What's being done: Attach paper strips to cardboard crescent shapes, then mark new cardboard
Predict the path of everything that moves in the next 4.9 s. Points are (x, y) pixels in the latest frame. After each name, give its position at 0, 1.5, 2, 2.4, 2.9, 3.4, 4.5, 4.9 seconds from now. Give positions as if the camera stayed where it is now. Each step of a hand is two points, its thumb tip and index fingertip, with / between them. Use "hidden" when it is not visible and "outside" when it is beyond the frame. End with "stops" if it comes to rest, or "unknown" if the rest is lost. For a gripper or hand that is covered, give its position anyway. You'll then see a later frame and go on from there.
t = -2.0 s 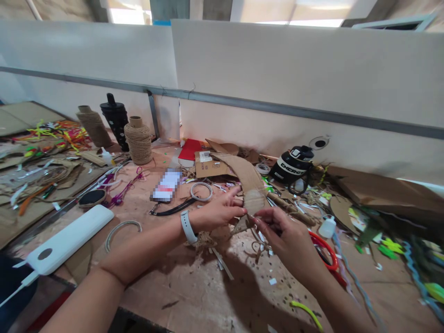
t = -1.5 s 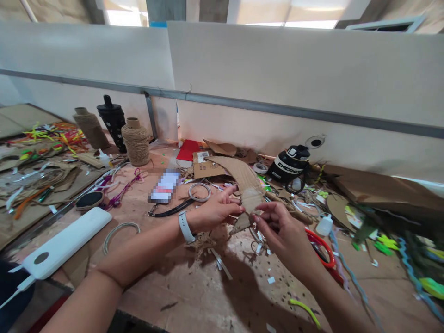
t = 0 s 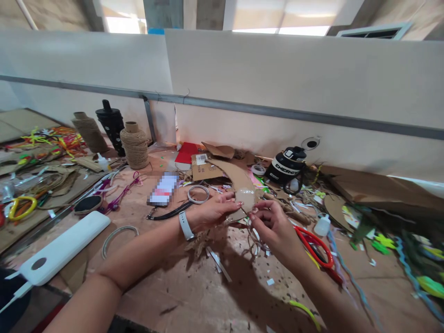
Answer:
cardboard crescent ornament with twine and star: (240, 180) (241, 178) (234, 171) (211, 151) (214, 153) (233, 170) (258, 180) (262, 185)
left hand: (247, 207)/(248, 199) (246, 203)/(248, 203) (235, 188)/(233, 188) (211, 165)/(210, 165) (212, 170)/(211, 167) (229, 190)/(229, 187) (252, 210)/(252, 203) (255, 217)/(253, 215)
right hand: (248, 213)/(255, 210) (240, 212)/(238, 219) (256, 216)/(256, 224) (302, 202)/(298, 210) (331, 196)/(328, 201) (339, 187)/(337, 201) (277, 209)/(269, 213) (273, 207)/(271, 213)

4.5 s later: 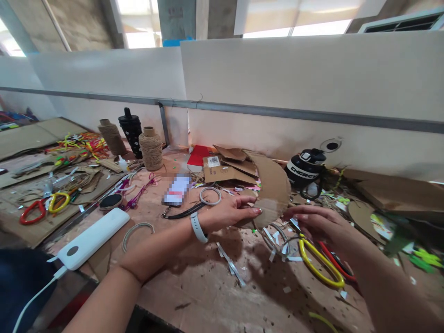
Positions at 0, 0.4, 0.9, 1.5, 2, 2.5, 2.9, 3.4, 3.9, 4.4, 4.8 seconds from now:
cardboard crescent ornament with twine and star: (273, 183) (278, 188) (263, 191) (262, 194) (264, 197) (265, 197) (267, 198) (266, 197) (267, 198) (260, 194) (260, 193)
left hand: (268, 213)/(267, 206) (271, 220)/(268, 218) (264, 216)/(262, 206) (267, 216)/(266, 203) (270, 221)/(269, 208) (265, 217)/(263, 215) (272, 221)/(272, 209) (271, 220)/(270, 206) (272, 221)/(271, 210) (269, 213)/(267, 202) (270, 211)/(267, 200)
right hand: (294, 214)/(285, 218) (290, 210)/(288, 217) (294, 208)/(285, 207) (288, 219)/(281, 222) (278, 223)/(268, 221) (274, 225)/(267, 226) (273, 226)/(267, 229) (271, 224)/(272, 226) (272, 225)/(272, 230) (279, 218)/(278, 222) (280, 220)/(282, 230)

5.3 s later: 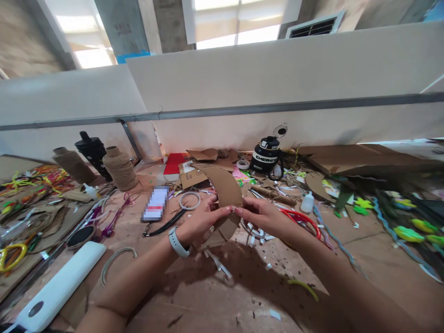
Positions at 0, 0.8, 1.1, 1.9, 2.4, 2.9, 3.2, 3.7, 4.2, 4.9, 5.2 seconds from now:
cardboard crescent ornament with twine and star: (227, 190) (221, 193) (222, 193) (224, 190) (227, 188) (236, 176) (238, 176) (218, 184) (227, 205) (220, 146) (239, 128)
left hand: (236, 208)/(233, 198) (235, 215)/(237, 208) (231, 206)/(232, 205) (227, 200)/(226, 210) (229, 201)/(229, 212) (230, 211)/(234, 216) (231, 215)/(235, 221) (222, 200)/(215, 213) (208, 188)/(212, 215) (166, 143)/(191, 158) (161, 141)/(181, 151)
right hand: (235, 209)/(237, 214) (231, 205)/(238, 219) (233, 203)/(240, 215) (229, 204)/(238, 215) (226, 209)/(233, 217) (235, 198)/(243, 206) (235, 196)/(243, 209) (261, 179)/(248, 169) (225, 146)/(227, 151) (215, 62)/(228, 62) (241, 28)/(249, 30)

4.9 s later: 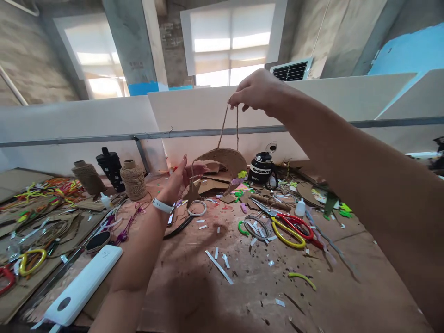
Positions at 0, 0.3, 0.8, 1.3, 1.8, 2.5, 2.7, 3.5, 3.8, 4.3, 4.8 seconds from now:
cardboard crescent ornament with twine and star: (228, 158) (241, 146) (272, 145) (268, 148) (271, 154) (233, 147) (230, 153) (231, 145) (233, 145) (236, 147) (239, 157)
left hand: (186, 156)/(204, 168) (182, 154)/(194, 163) (212, 184)/(210, 183) (241, 190)/(224, 164) (232, 189)/(235, 186) (196, 187)/(196, 183) (194, 189)/(195, 184) (201, 216)/(207, 211) (215, 239)/(221, 239) (216, 182)/(193, 162) (208, 185)/(213, 185)
right hand: (225, 106)/(233, 107) (240, 89)/(245, 91) (263, 83)/(276, 79) (268, 73)/(281, 71) (263, 96)/(263, 96) (224, 99)/(229, 95) (217, 99)/(222, 96) (223, 80)/(224, 80) (222, 85)/(223, 85) (223, 89)/(224, 89) (228, 110)/(228, 110)

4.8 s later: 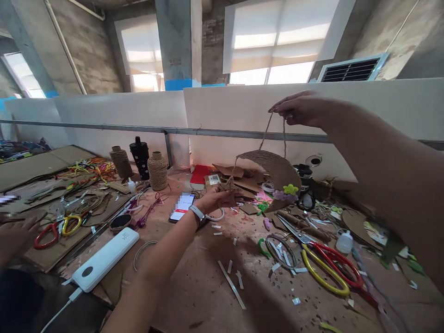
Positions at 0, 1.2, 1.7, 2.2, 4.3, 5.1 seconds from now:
cardboard crescent ornament with twine and star: (275, 167) (246, 170) (239, 179) (240, 181) hidden hidden
creased rectangular cardboard sheet: (232, 187) (232, 187) (232, 187) (232, 187) (232, 187) (245, 164)
left hand: (233, 191)/(237, 192) (222, 186)/(222, 184) (213, 184)/(213, 184) (215, 184)/(213, 184) unknown
right hand: (272, 111)/(272, 111) (248, 137)/(248, 136) (236, 153)/(236, 154) unknown

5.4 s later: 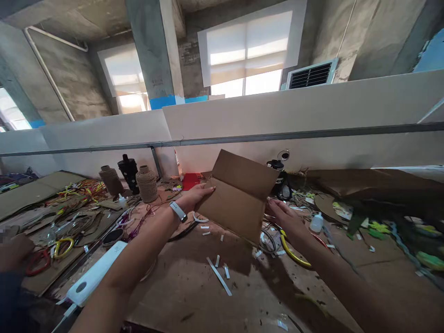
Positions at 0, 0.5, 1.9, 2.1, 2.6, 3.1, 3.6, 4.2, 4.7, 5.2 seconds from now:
creased rectangular cardboard sheet: (237, 196) (238, 247) (240, 249) (238, 252) (240, 255) (239, 261) (239, 268) (234, 273) (240, 269) (240, 276)
left hand: (218, 188)/(217, 190) (219, 209)/(220, 210) (218, 217)/(222, 217) (220, 219)/(223, 219) (217, 217)/(223, 215) (217, 219)/(223, 219) (220, 225)/(226, 230) (218, 228)/(223, 234) (221, 233)/(214, 219) (238, 292)/(232, 244)
right hand: (266, 200)/(264, 202) (259, 227)/(254, 225) (262, 232)/(258, 232) (262, 234)/(257, 234) (264, 232)/(257, 234) (262, 235)/(252, 238) (260, 239)/(249, 242) (261, 231)/(253, 235) unknown

